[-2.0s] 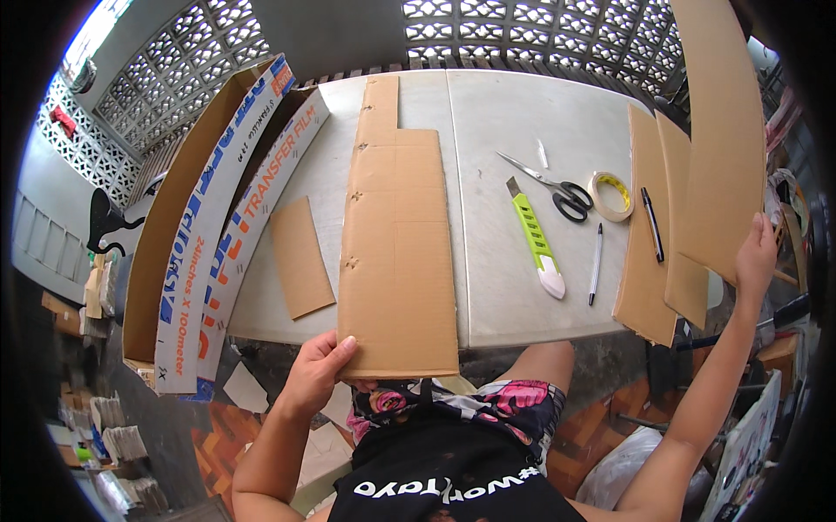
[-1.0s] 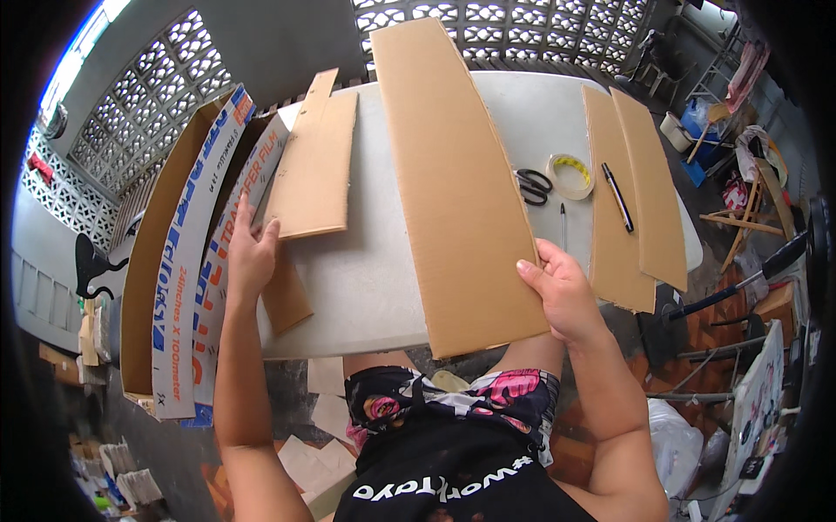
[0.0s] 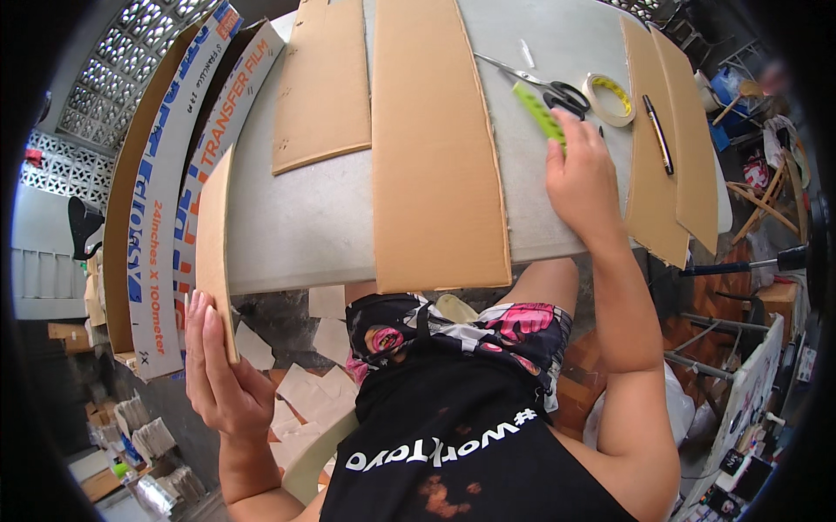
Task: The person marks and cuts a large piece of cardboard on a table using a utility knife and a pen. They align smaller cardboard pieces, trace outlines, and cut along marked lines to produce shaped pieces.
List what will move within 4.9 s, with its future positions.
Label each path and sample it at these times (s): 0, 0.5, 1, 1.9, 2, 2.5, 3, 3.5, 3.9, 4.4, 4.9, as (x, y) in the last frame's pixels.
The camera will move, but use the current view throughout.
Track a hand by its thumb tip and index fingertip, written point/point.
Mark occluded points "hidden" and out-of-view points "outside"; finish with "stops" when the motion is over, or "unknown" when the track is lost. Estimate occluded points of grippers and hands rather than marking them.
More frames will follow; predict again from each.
small cardboard rectangle: (216, 248) (429, 192) (409, 203) (368, 210) (374, 210) (403, 210) (363, 226) (365, 214) (387, 207) stops
green utility knife: (545, 120) (591, 167) (524, 156) (554, 156) stops
clear ballpoint pen with black ends: (598, 159) (598, 159) (598, 159) (598, 159) (598, 159) (598, 159) (623, 141) (461, 225) (442, 228) (438, 230) (435, 242)
left hand: (230, 338)/(217, 300) (414, 282)/(418, 231) (401, 299)/(396, 245) (400, 302)/(395, 244) (399, 302)/(394, 243) (393, 297)/(387, 242) (398, 296)/(395, 242) (404, 302)/(399, 243) (408, 305)/(403, 245) (396, 302)/(401, 245) (409, 300)/(403, 247)
right hand: (549, 143)/(555, 115) (573, 187)/(580, 174) (519, 180)/(531, 176) (461, 243)/(460, 216) (473, 239)/(473, 216) (603, 158)/(610, 145) (641, 131)/(627, 111) (463, 240)/(466, 208) (444, 258)/(444, 217) (446, 257)/(442, 220) (451, 256)/(449, 222)

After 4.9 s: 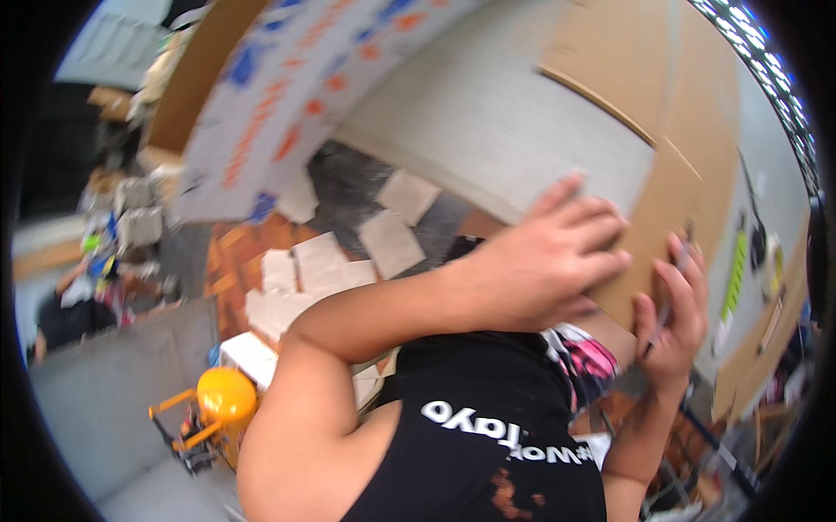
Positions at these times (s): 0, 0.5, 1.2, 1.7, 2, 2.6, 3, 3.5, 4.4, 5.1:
clear ballpoint pen with black ends: (669, 294) (673, 286) (672, 284) (668, 280) (724, 283) (749, 218) (741, 199) (676, 333) (664, 326) (663, 328)
left hand: (582, 305)/(629, 263) (588, 305)/(634, 251) (621, 254)/(655, 204) (605, 256)/(644, 202) (599, 260)/(647, 199) (604, 248)/(669, 205) (607, 243)/(669, 204) (611, 243)/(668, 202) (619, 256)/(677, 209) (620, 256)/(678, 206)
right hand: (638, 294)/(661, 268) (631, 294)/(655, 267) (629, 296)/(653, 269) (627, 291)/(655, 263) (690, 274)/(709, 245) (730, 195)/(719, 199) (716, 192)/(713, 194) (627, 320)/(651, 313) (608, 319)/(630, 315) (610, 318)/(627, 320)

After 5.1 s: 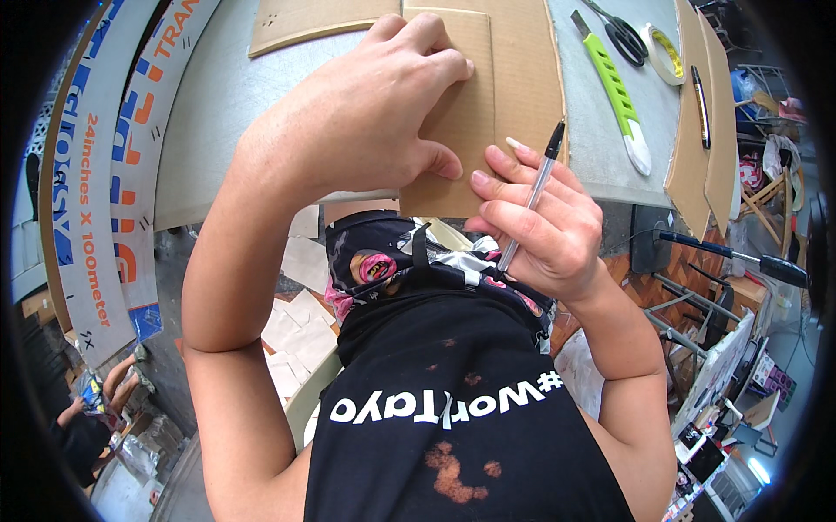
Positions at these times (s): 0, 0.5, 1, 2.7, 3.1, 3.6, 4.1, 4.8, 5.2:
clear ballpoint pen with black ends: (533, 196) (533, 196) (539, 197) (550, 21) (541, 27) (527, 320) (553, 52) (531, 73) (650, 158)
left hand: (436, 155)/(467, 62) (434, 153)/(467, 63) (437, 152)/(460, 69) (429, 175)/(442, 89) (426, 169)/(445, 83) (430, 158)/(442, 77) (426, 167)/(441, 83) (426, 173)/(436, 87) (425, 176)/(436, 81)
right hand: (472, 222)/(488, 213) (486, 214)/(490, 213) (490, 213)/(495, 210) (514, 7)/(521, 25) (506, 17)/(515, 32) (497, 320)/(510, 324) (525, 39)/(525, 39) (508, 57)/(510, 51) (627, 109)/(625, 96)

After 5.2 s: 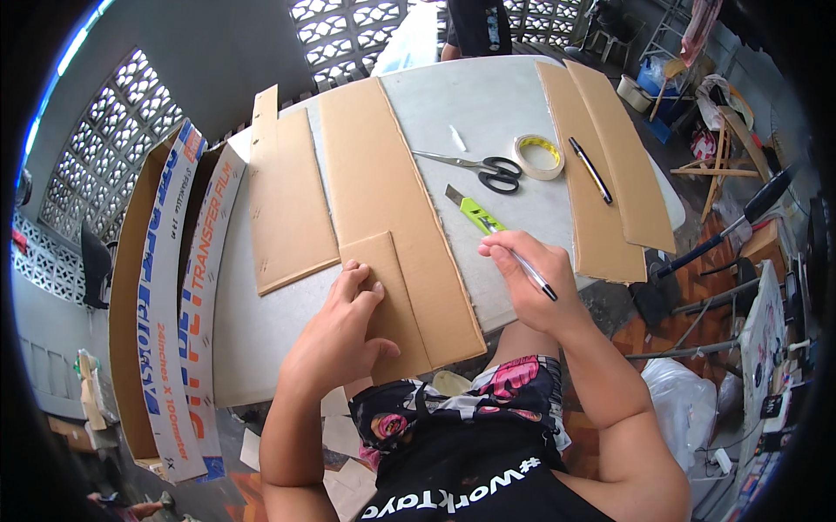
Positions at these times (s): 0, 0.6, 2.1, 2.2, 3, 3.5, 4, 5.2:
small cardboard rectangle: (392, 305) (385, 310) (374, 305) (377, 307) (385, 307) (436, 290) stops
clear ballpoint pen with black ends: (529, 270) (572, 224) (557, 223) (558, 223) (574, 222) (591, 241) (509, 330) (518, 324)
left hand: (389, 353)/(376, 288) (383, 355)/(369, 296) (373, 338)/(370, 289) (372, 339)/(372, 288) (384, 355)/(370, 289) (439, 326)/(425, 264) (431, 326)/(423, 264) (448, 326)/(433, 265)
right hand: (494, 249)/(491, 239) (562, 220)/(563, 212) (545, 222)/(550, 219) (547, 222)/(550, 220) (554, 219)/(557, 213) (570, 235)/(570, 224) (494, 343)/(486, 329) (479, 356)/(490, 329)

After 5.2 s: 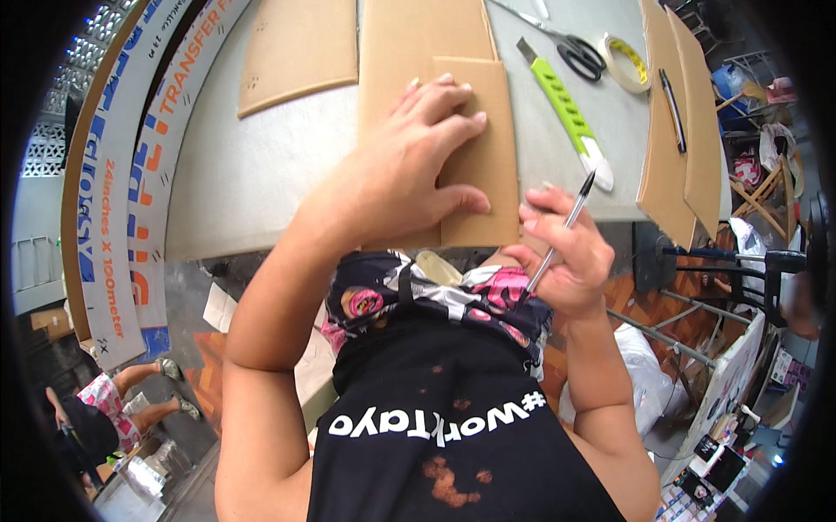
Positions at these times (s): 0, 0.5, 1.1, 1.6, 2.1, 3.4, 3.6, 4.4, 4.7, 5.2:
long plain cardboard sheet: (415, 63) (415, 63) (415, 63) (415, 63) (415, 63) (452, 83) (450, 80) (460, 100) (473, 100) (473, 100)
small cardboard rectangle: (478, 151) (480, 155) (483, 157) (482, 158) (484, 158) (518, 231) (414, 146) (411, 129) (425, 114) (422, 108)
green utility knife: (566, 112) (566, 112) (566, 112) (566, 112) (566, 112) (564, 101) (557, 109) (597, 119) stops
clear ballpoint pen with black ends: (562, 232) (561, 236) (558, 238) (557, 238) (556, 238) (594, 134) (581, 138) (520, 160) (525, 169) (525, 169)
left hand: (475, 203)/(480, 121) (479, 207)/(483, 123) (475, 209)/(483, 125) (475, 212)/(480, 126) (476, 211)/(481, 126) (500, 300)/(513, 215) (417, 231)/(414, 153) (396, 173)/(371, 114) (408, 147)/(385, 102) (407, 139)/(385, 99)

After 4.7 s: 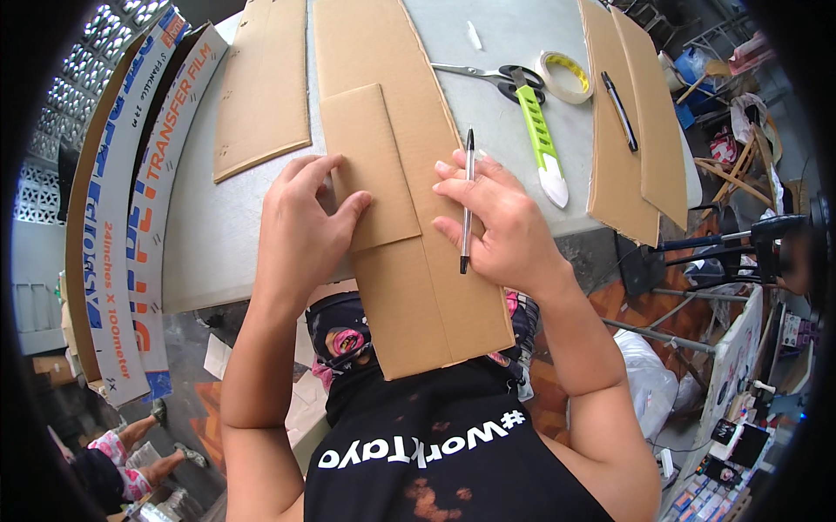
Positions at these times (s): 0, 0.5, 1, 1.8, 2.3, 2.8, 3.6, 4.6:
small cardboard rectangle: (371, 164) (368, 159) (364, 142) (387, 244) (388, 258) (386, 256) (386, 257) (394, 259)
clear ballpoint pen with black ends: (466, 201) (466, 201) (465, 201) (451, 173) (455, 175) (455, 176) (474, 309) (485, 319)
left hand: (359, 197)/(335, 158) (358, 190)/(335, 156) (351, 169)/(324, 140) (378, 299)/(358, 251) (397, 299)/(375, 217) (392, 286)/(363, 211) (391, 280)/(366, 208) (389, 283)/(372, 215)

